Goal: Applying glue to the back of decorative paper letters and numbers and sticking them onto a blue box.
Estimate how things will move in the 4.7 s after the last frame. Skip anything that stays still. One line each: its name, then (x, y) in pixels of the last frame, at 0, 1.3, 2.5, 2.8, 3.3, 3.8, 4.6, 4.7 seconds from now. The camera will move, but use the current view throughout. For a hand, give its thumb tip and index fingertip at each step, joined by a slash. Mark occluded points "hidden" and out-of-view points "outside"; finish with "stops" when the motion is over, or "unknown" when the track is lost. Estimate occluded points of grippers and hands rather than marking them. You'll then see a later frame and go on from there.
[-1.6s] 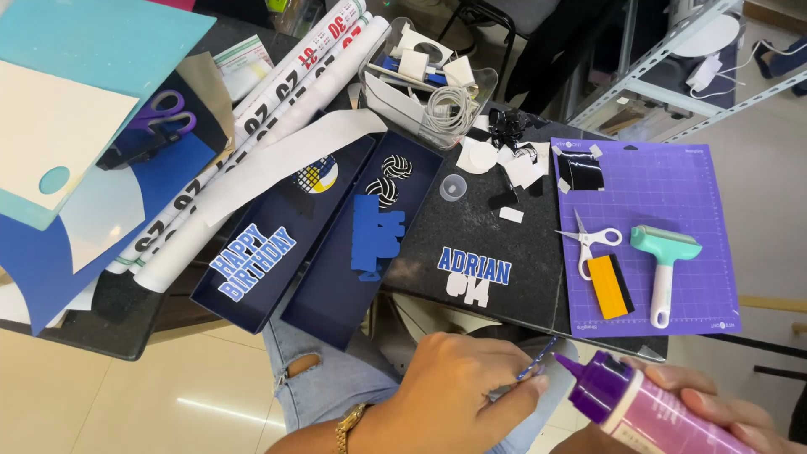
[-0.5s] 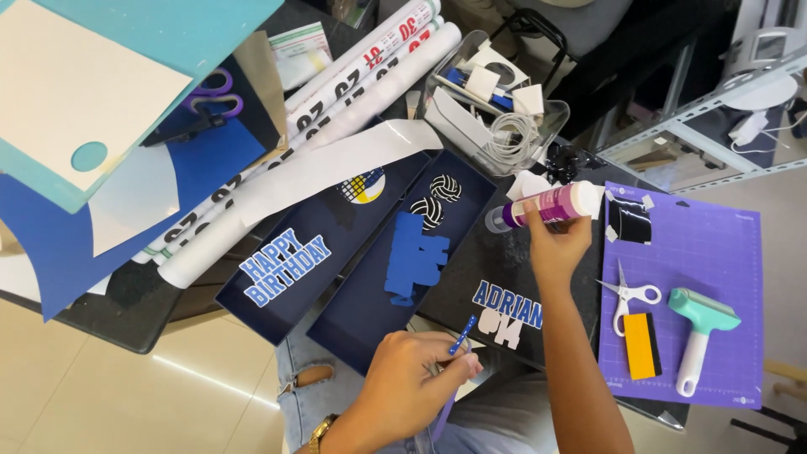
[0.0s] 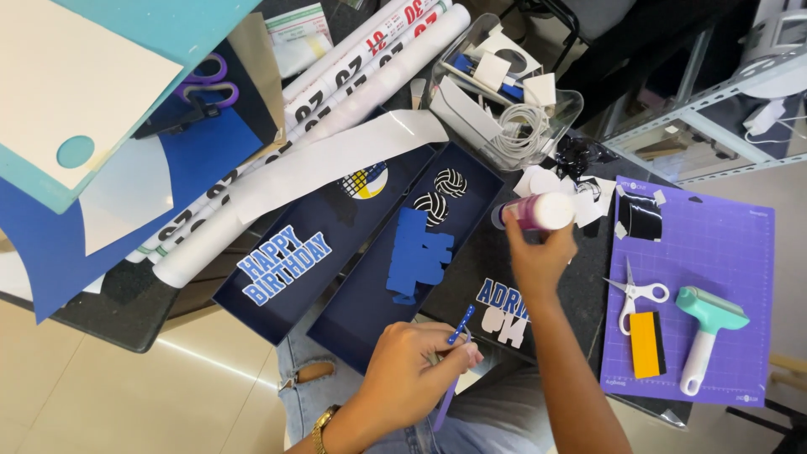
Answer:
purple glue bottle: (536, 212) (524, 257) (540, 241) stops
clear plastic bottle cap: (499, 217) (512, 218) (508, 199) stops
purple tweezers: (449, 391) (464, 371) (546, 419) (574, 344) (549, 318) (544, 312) (554, 323) (565, 343)
blue paper number 1: (462, 324) (456, 310) (526, 357) (524, 335) (509, 332) stops
left hand: (474, 344)/(477, 364) (471, 335)/(481, 349) (517, 358)/(537, 384) (500, 351)/(505, 342) (506, 335)/(511, 322) (506, 332)/(516, 320) (501, 327)/(517, 320) (500, 327)/(517, 319)
right hand: (507, 213)/(543, 204) (530, 267)/(542, 253) (546, 407)/(541, 391) (557, 343)/(560, 338) (534, 326)/(550, 301) (531, 321)/(544, 295) (545, 327)/(550, 312) (554, 347)/(546, 348)

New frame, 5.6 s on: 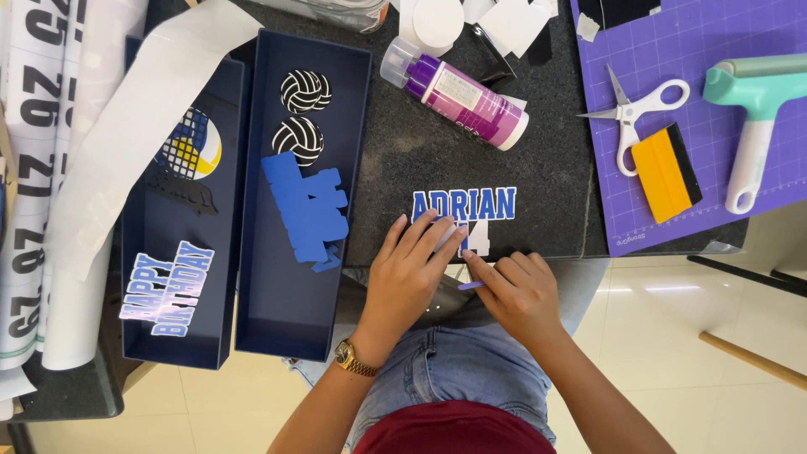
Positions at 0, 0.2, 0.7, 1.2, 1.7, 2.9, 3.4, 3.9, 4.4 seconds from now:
purple tweezers: (472, 285) (471, 286) (471, 285) (472, 285) (472, 288) (491, 287) (528, 281) (530, 281) (534, 285)
blue paper number 4: (327, 262) (327, 262) (327, 262) (327, 262) (327, 262) (327, 262) (327, 262) (312, 260) (309, 262)
left hand: (448, 247)/(466, 229) (449, 248)/(466, 229) (451, 249)/(467, 228) (453, 248)/(466, 224) (452, 248)/(468, 227) (322, 275)/(303, 272) (292, 280)/(290, 264) (308, 277)/(298, 268) (316, 276)/(295, 266)
right hand: (476, 271)/(467, 255) (475, 270)/(467, 255) (475, 269)/(467, 256) (477, 268)/(469, 256) (476, 268)/(467, 255) (477, 293)/(466, 281) (514, 290)/(500, 277) (515, 291)/(503, 280) (520, 293)/(508, 281)

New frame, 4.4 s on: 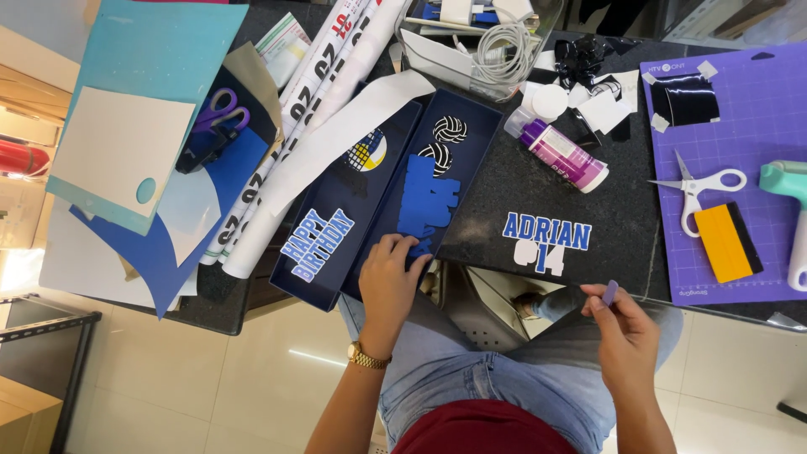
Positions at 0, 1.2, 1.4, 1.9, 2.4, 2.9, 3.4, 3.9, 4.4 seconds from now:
purple glue bottle: (564, 155) (564, 155) (564, 155) (564, 155) (564, 155) (564, 155) (561, 159) (719, 182) outside
purple tweezers: (608, 294) (683, 354) (673, 360) (665, 360) (600, 356) (538, 298) (539, 123) (529, 168) (627, 318)
blue paper number 4: (420, 248) (529, 321) (546, 340) (543, 343) (550, 312) (522, 251) (556, 85) (523, 111) (630, 283)
left hand: (427, 255)/(414, 243) (532, 336)/(534, 317) (553, 355)/(556, 333) (551, 360)/(557, 336) (539, 341)/(513, 260) (540, 290)/(561, 305) (557, 109)/(563, 116) (532, 141)/(543, 162) (628, 330)/(603, 352)
right hand: (595, 300)/(585, 289) (668, 350)/(664, 339) (653, 358)/(661, 347) (642, 353)/(666, 348) (632, 387)/(635, 374) (540, 316)/(534, 318) (554, 182)/(577, 146) (744, 190)/(747, 156) outside

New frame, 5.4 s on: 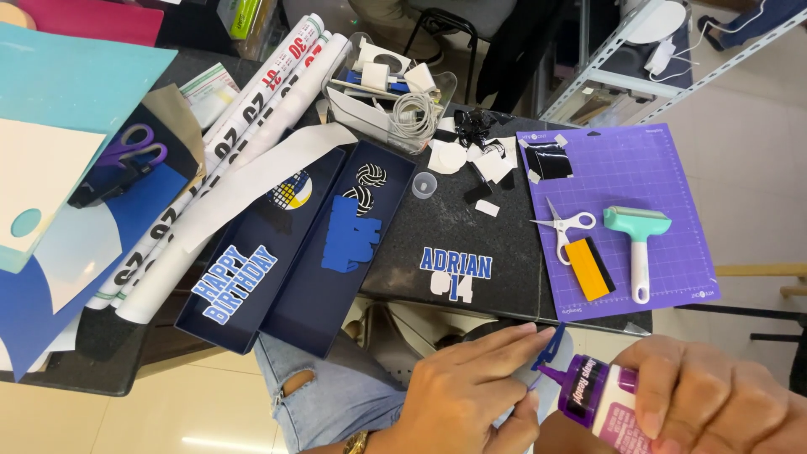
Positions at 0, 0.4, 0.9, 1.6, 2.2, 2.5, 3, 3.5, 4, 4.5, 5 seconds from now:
purple glue bottle: (637, 409) (637, 409) (643, 403) (663, 392) (665, 403) (656, 409) (652, 415) (650, 415) (723, 346) (501, 172) (462, 165)
purple tweezers: (526, 388) (530, 386) (532, 386) (537, 389) (535, 389) (533, 384) (532, 387) (535, 386) (514, 367) (409, 299) (387, 277)
blue paper number 4: (549, 348) (551, 348) (551, 349) (554, 358) (552, 357) (548, 353) (548, 353) (551, 353) (523, 333) (410, 269) (388, 251)
left hand: (531, 392)/(520, 403) (535, 392)/(521, 404) (527, 396)/(515, 407) (524, 395)/(506, 417) (528, 396)/(508, 412) (527, 390)/(511, 409) (529, 392)/(515, 410) (528, 392)/(517, 412) (514, 376)/(504, 391) (412, 303)/(418, 322) (386, 281)/(393, 298)
right hand: outside outside outside outside outside outside outside outside outside (501, 153)/(515, 148) (457, 142)/(464, 145)

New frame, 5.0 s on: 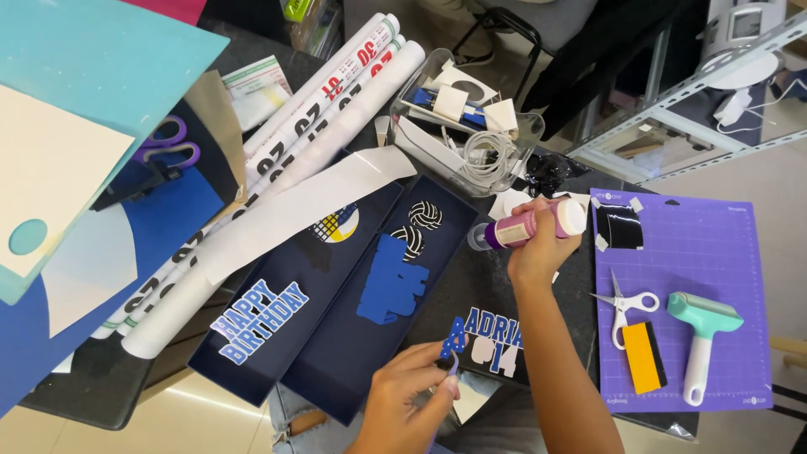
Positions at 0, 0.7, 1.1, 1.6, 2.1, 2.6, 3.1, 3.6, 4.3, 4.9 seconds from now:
purple glue bottle: (535, 224) (515, 220) (501, 212) stops
purple tweezers: (450, 372) (443, 422) (452, 442) (493, 434) (530, 402) (502, 406) (494, 403) (493, 402) (494, 400) (537, 394)
blue paper number 4: (454, 338) (453, 341) (433, 353) (461, 371) (537, 362) (511, 374) (507, 363) stops
left hand: (450, 379)/(455, 399) (455, 386)/(466, 406) (450, 399)/(470, 406) (490, 409)/(502, 399) (489, 399)/(489, 354) (494, 377)/(511, 344) (488, 365)/(514, 346) (491, 359)/(513, 346) (487, 357)/(519, 349) (477, 354)/(516, 349)
right hand: (538, 201)/(545, 206) (493, 206)/(516, 208) (541, 284)/(596, 254) (488, 435)/(500, 438) (529, 416)/(526, 427) (499, 417)/(494, 427) (492, 405)/(486, 415) (490, 403)/(485, 412) (491, 403)/(487, 412) (534, 401)/(539, 390)

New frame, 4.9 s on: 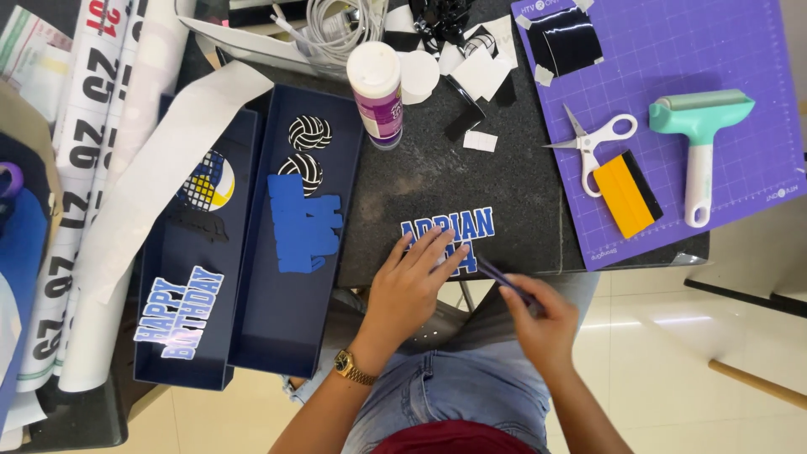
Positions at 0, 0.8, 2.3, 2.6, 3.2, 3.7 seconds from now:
purple tweezers: (507, 282) (532, 244) (515, 237) (522, 240) (517, 251) (521, 249)
left hand: (424, 267)/(464, 247) (449, 274)/(460, 259) stops
right hand: (505, 290)/(509, 278) (536, 239)/(546, 231) (518, 226)/(529, 234) (524, 227)/(536, 236) (516, 240)/(529, 249) (518, 237)/(532, 247)

